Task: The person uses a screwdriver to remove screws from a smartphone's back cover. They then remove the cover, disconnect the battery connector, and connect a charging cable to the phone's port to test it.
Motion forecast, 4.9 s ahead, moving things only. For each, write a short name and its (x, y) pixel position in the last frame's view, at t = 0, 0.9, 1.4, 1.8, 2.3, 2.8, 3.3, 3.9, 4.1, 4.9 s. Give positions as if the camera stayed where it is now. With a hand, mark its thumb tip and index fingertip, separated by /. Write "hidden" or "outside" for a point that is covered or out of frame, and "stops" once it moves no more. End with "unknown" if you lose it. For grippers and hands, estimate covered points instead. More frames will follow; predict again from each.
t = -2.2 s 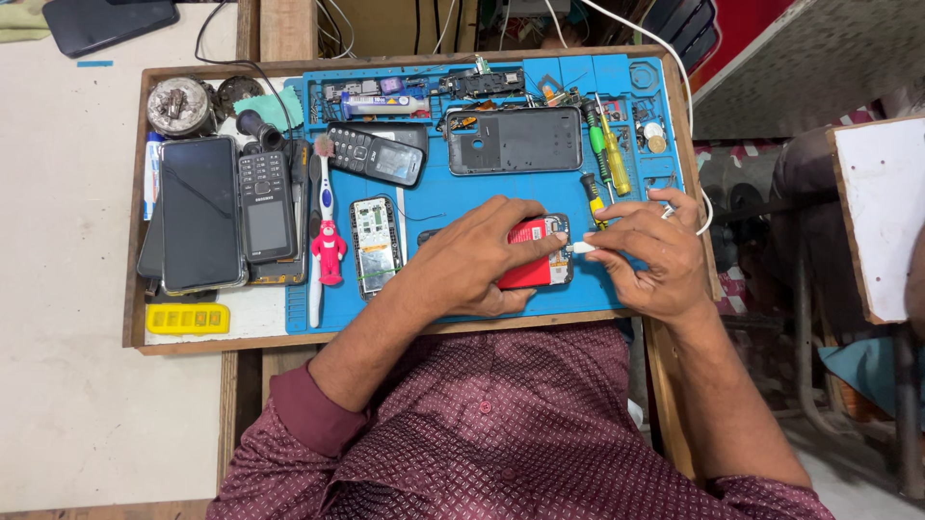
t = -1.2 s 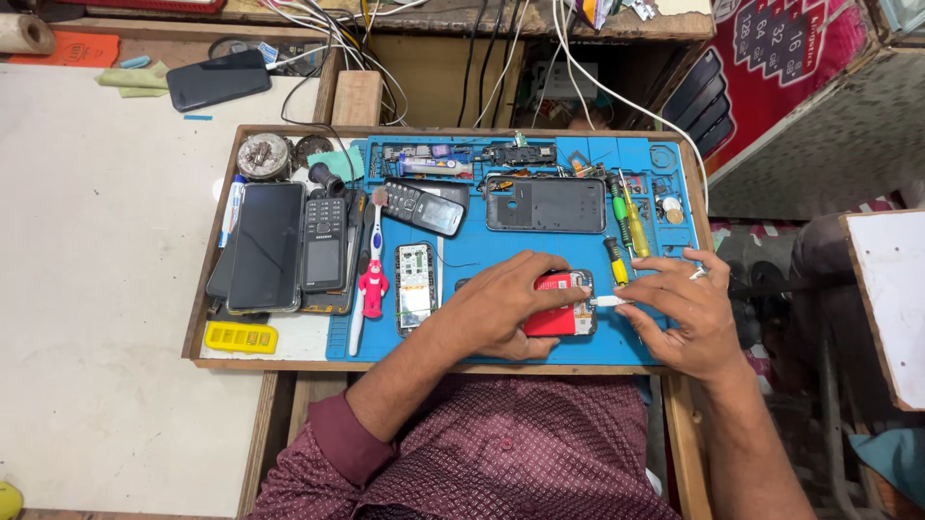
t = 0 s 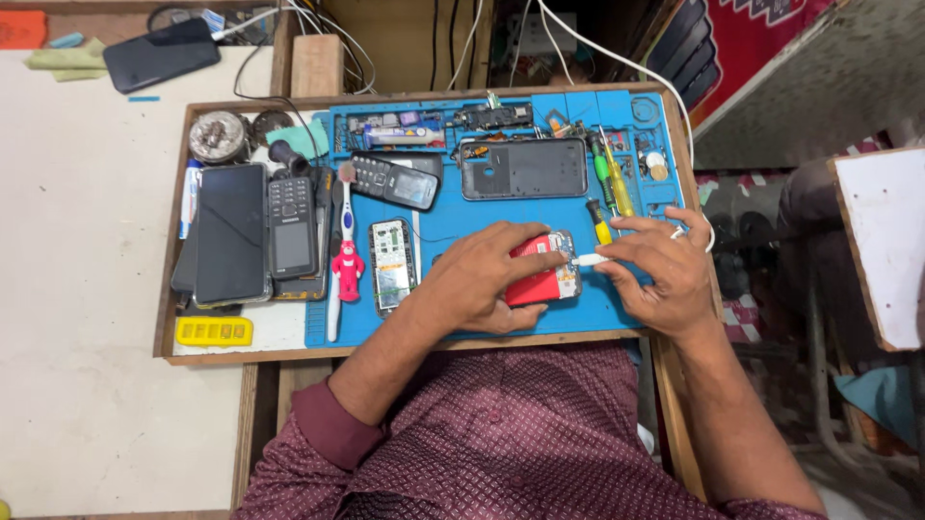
opened smartphone with red battery: (529, 274) (531, 278) (528, 282) (526, 284) (528, 286) (526, 285) (534, 287) (534, 286) (533, 287) (526, 293)
left hand: (539, 312)/(563, 258) (539, 314)/(564, 264) (536, 321)/(574, 269) (535, 324)/(567, 269) (535, 327)/(570, 272) (535, 325)/(568, 270) (541, 328)/(571, 271) (540, 329)/(570, 270) (541, 330)/(570, 270) (533, 335)/(569, 280)
right hand: (596, 266)/(603, 255) (593, 266)/(599, 253) (592, 268)/(596, 257) (590, 270)/(591, 258) (590, 271)/(592, 259) (591, 273)/(592, 263) (593, 275)/(595, 261) (587, 278)/(592, 263) (587, 277)/(592, 264) (597, 286)/(600, 270)

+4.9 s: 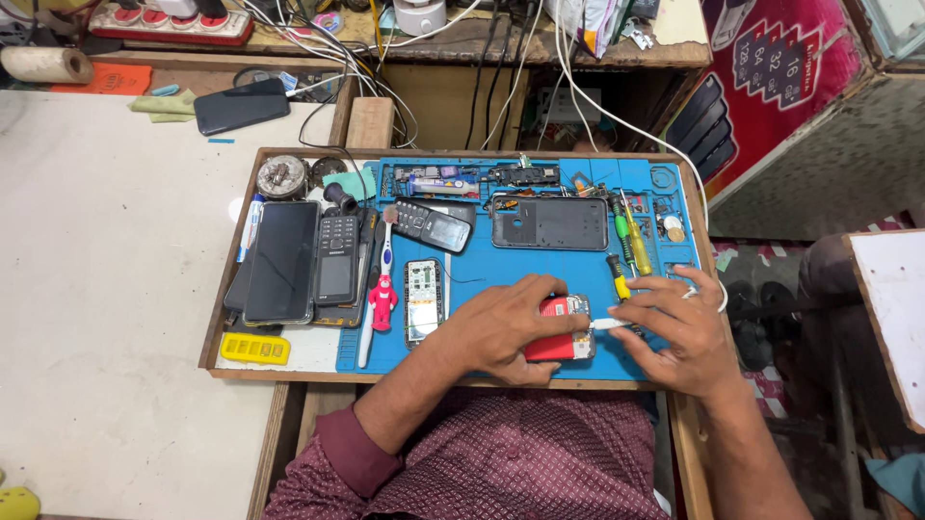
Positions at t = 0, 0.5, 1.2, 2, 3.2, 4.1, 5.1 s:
right hand: (614, 332)/(617, 317) (619, 330)/(619, 318) (617, 333)/(618, 321) (615, 334)/(618, 322) (600, 332)/(601, 316) (595, 335)/(598, 322) (597, 337)/(599, 326)

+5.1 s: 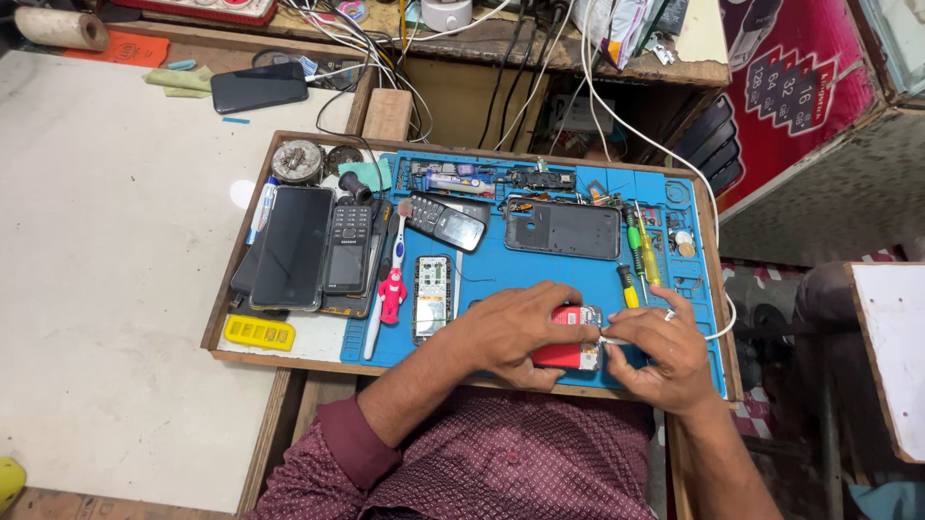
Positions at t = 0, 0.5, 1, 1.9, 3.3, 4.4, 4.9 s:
right hand: (608, 345)/(610, 335) (620, 345)/(625, 329) (613, 343)/(619, 334) (610, 347)/(618, 336) (631, 355)/(641, 322) (633, 339)/(638, 330) (633, 340)/(637, 328)

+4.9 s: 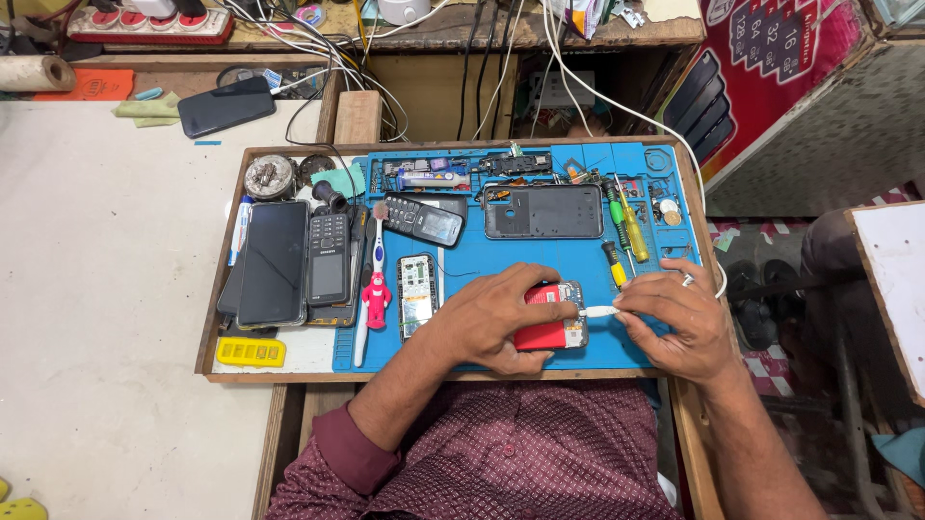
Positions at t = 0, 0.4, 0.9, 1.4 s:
right hand: (616, 318)/(619, 306) (630, 320)/(643, 285) (626, 320)/(634, 293) (630, 314)/(635, 300)

